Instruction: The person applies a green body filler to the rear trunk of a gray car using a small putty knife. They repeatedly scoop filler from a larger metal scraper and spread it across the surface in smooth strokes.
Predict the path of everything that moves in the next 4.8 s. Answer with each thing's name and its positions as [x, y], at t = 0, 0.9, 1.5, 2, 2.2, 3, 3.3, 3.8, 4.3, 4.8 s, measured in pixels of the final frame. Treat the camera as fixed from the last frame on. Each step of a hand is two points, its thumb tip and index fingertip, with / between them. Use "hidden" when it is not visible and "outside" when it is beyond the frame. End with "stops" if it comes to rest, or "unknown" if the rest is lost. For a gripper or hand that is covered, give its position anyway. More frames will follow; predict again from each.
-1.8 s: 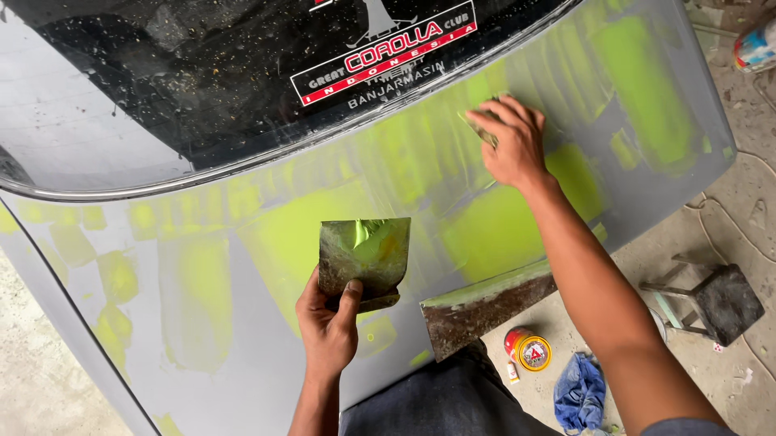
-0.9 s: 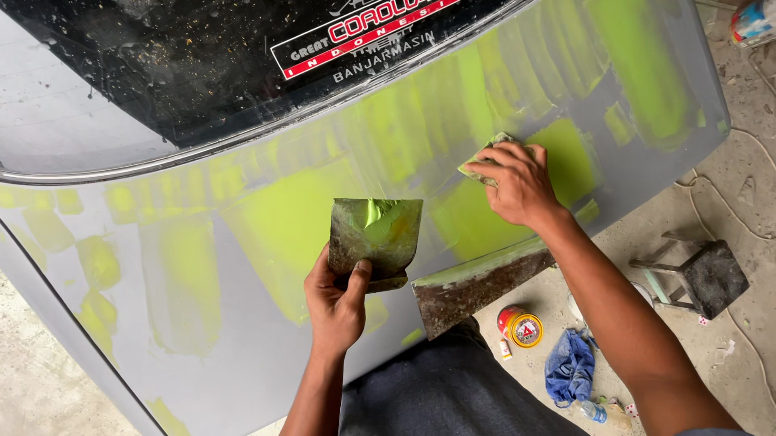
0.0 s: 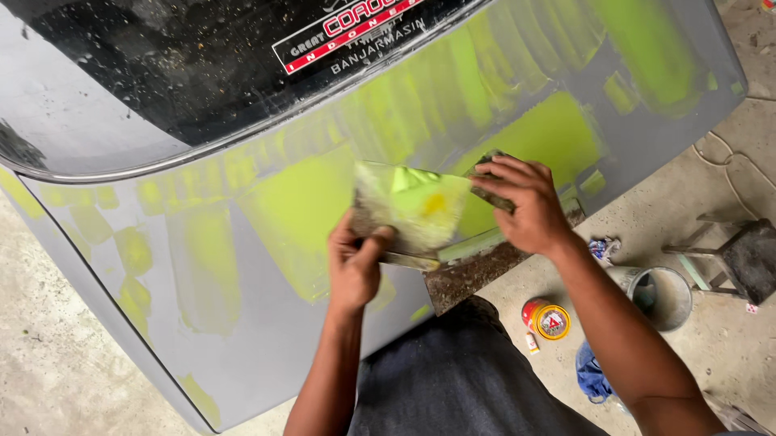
small flat putty knife: [493, 180] [504, 178] [482, 32] [501, 105] [505, 139] [537, 169] [529, 203] [502, 191] [477, 165] [491, 28]
square metal scraper with green filler: [407, 210] [374, 225] [371, 229] [388, 223] [402, 218] [438, 228] [442, 214] [427, 208] [386, 177] [369, 195]
left hand: [386, 231]/[383, 225] [358, 249]/[354, 242] [358, 250]/[356, 247] [373, 245]/[371, 242] [386, 239]/[386, 233] [417, 251]/[418, 242] [421, 234]/[422, 219] [421, 231]/[431, 213] [382, 213]/[376, 177] [360, 220]/[361, 208]
right hand: [502, 204]/[472, 182] [501, 201]/[483, 173] [479, 63]/[459, 35] [503, 127]/[483, 118] [519, 147]/[495, 138] [516, 205]/[499, 178] [488, 229]/[501, 236] [496, 223]/[476, 195] [502, 184]/[460, 167] [496, 57]/[473, 32]

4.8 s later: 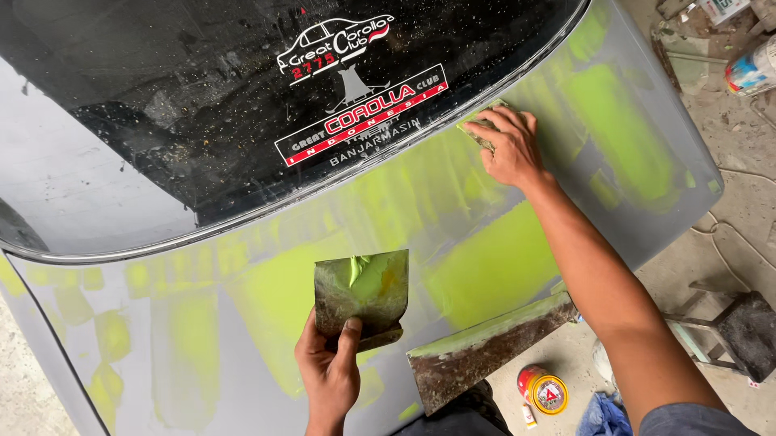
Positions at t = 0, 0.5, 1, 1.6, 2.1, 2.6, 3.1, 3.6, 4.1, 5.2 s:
small flat putty knife: [484, 124] [491, 139] [516, 206] [488, 131] [486, 147] [516, 208] [498, 118] [497, 124] [524, 186] [490, 122]
square metal scraper with green filler: [361, 293] [372, 285] [392, 297] [368, 295] [368, 288] [387, 295] [370, 287] [374, 281] [393, 292] [368, 283]
left hand: [351, 320]/[352, 305] [361, 310]/[363, 299] [380, 323]/[382, 312] [357, 320]/[358, 313] [356, 312]/[359, 304] [376, 318]/[378, 312] [360, 311]/[362, 304] [363, 303]/[365, 296] [381, 314]/[382, 306] [357, 306]/[358, 297]
right hand: [488, 149]/[467, 126] [495, 163]/[473, 146] [518, 234]/[498, 209] [491, 156]/[470, 130] [493, 170]/[470, 156] [520, 234]/[495, 218] [499, 145]/[481, 121] [501, 149]/[480, 130] [530, 213]/[506, 192] [493, 149]/[473, 130]

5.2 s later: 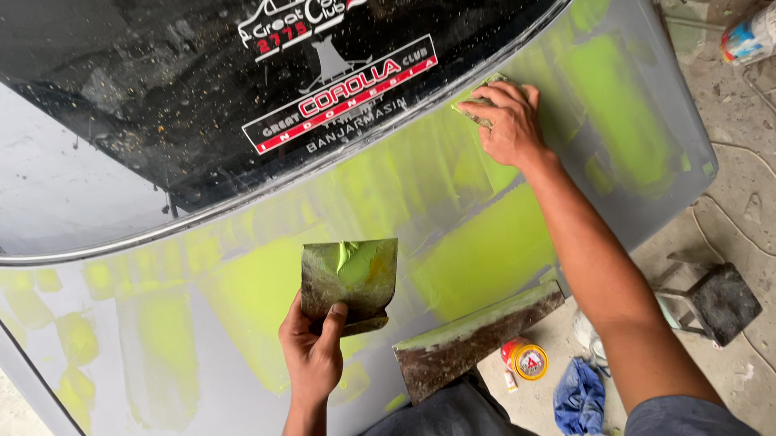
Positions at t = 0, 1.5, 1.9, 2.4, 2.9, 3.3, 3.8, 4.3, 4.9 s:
small flat putty knife: [480, 99] [500, 81] [517, 121] [544, 176] [501, 85] [505, 115] [532, 172] [572, 302] [594, 284]
square metal scraper with green filler: [348, 281] [360, 277] [373, 285] [387, 292] [363, 287] [364, 283] [392, 293] [490, 291] [487, 341]
left hand: [337, 306]/[338, 296] [350, 300]/[351, 288] [361, 307]/[362, 296] [374, 315]/[375, 306] [352, 311]/[351, 297] [352, 306]/[353, 295] [380, 316]/[379, 298] [465, 310]/[467, 304] [460, 357]/[464, 350]
right hand: [483, 128]/[462, 107] [502, 110]/[482, 86] [521, 147]/[497, 130] [544, 202]/[522, 184] [499, 114]/[482, 86] [510, 140]/[486, 126] [537, 198]/[512, 182] [590, 326]/[573, 314] [556, 309]/[572, 319]

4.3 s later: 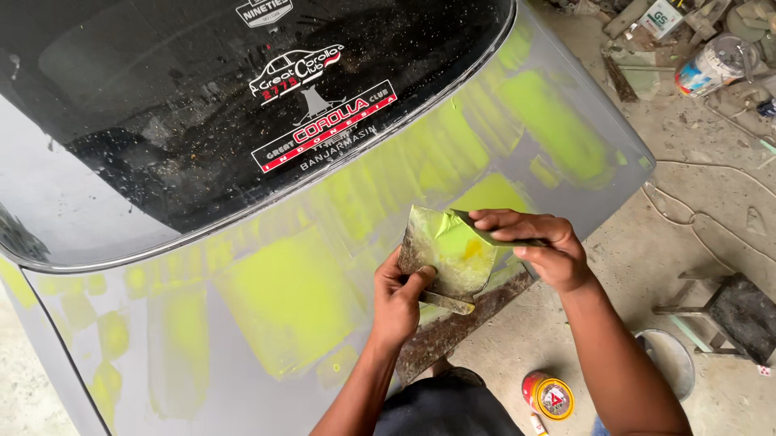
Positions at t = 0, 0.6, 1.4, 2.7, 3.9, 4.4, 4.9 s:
small flat putty knife: [495, 233] [517, 224] [464, 127] [464, 106] [516, 177] [501, 172] [483, 109]
square metal scraper with green filler: [446, 252] [435, 274] [419, 254] [417, 248] [471, 215] [467, 196] [414, 208]
left hand: [429, 271]/[428, 264] [416, 292]/[418, 284] [410, 272]/[405, 261] [407, 266]/[404, 259] [459, 234]/[457, 228] [470, 213]/[471, 191] [417, 227]/[410, 216]
right hand: [514, 252]/[494, 239] [497, 254]/[505, 254] [470, 145]/[448, 127] [471, 124]/[450, 108] [530, 186]/[503, 177] [509, 200]/[474, 184] [491, 130]/[468, 110]

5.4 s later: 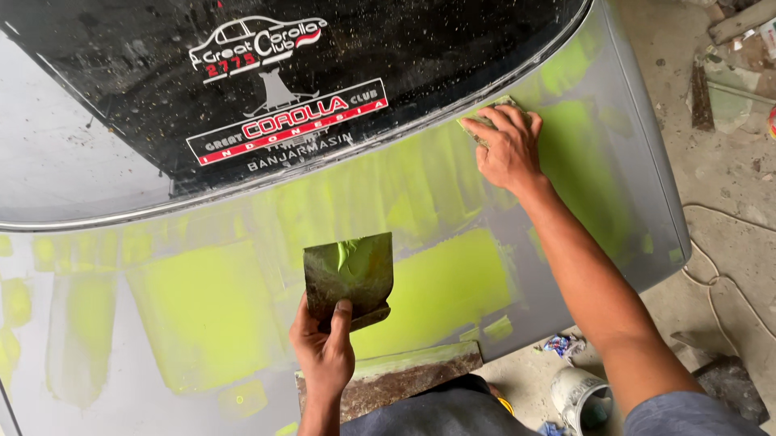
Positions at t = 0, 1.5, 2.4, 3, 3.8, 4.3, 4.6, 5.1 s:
small flat putty knife: [487, 120] [490, 118] [518, 159] [504, 131] [520, 234] [512, 253] [526, 241] [492, 246]
square metal scraper with green filler: [348, 277] [340, 277] [355, 285] [357, 273] [430, 285] [447, 290] [442, 289] [414, 259]
left hand: [342, 301]/[341, 284] [334, 303]/[332, 293] [347, 309]/[347, 297] [348, 298]/[348, 281] [412, 301]/[414, 294] [423, 305]/[422, 299] [420, 308]/[420, 301] [394, 274]/[394, 253]
right hand: [485, 146]/[465, 122] [485, 142]/[466, 120] [516, 181]/[492, 159] [505, 157]/[482, 138] [535, 258]/[514, 226] [516, 275]/[491, 255] [505, 272]/[514, 269] [476, 277]/[471, 260]

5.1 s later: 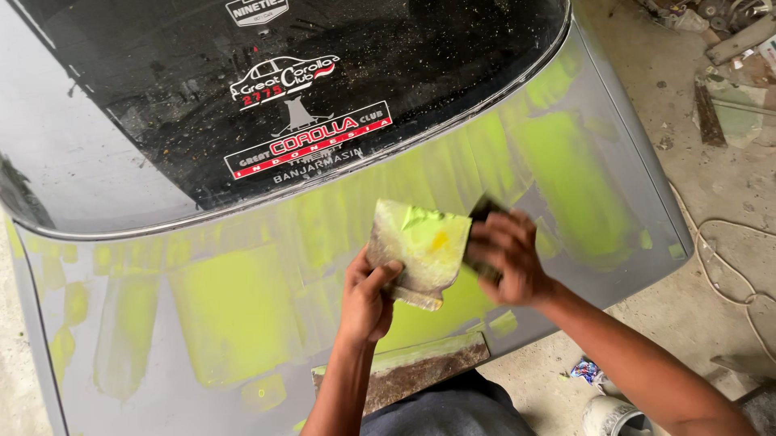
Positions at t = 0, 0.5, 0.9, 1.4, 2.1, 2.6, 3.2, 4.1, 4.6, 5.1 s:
small flat putty knife: [487, 236] [493, 124] [496, 169] [515, 234] [509, 114] [527, 183] [519, 279] [480, 398] outside outside
square metal scraper with green filler: [417, 248] [403, 274] [410, 274] [448, 264] [424, 261] [428, 268] [450, 299] [392, 371] outside outside
left hand: [399, 262]/[399, 244] [385, 290]/[387, 278] [391, 289]/[393, 280] [429, 281]/[430, 274] [406, 279]/[408, 275] [410, 285]/[411, 283] [431, 316]/[428, 310] [372, 384]/[364, 378] outside outside
right hand: [475, 267]/[469, 249] [493, 147]/[474, 128] [504, 189]/[481, 182] [532, 248]/[502, 228] [514, 135]/[491, 119] [532, 204]/[508, 194] [542, 298]/[512, 273] [534, 408]/[506, 389] outside outside

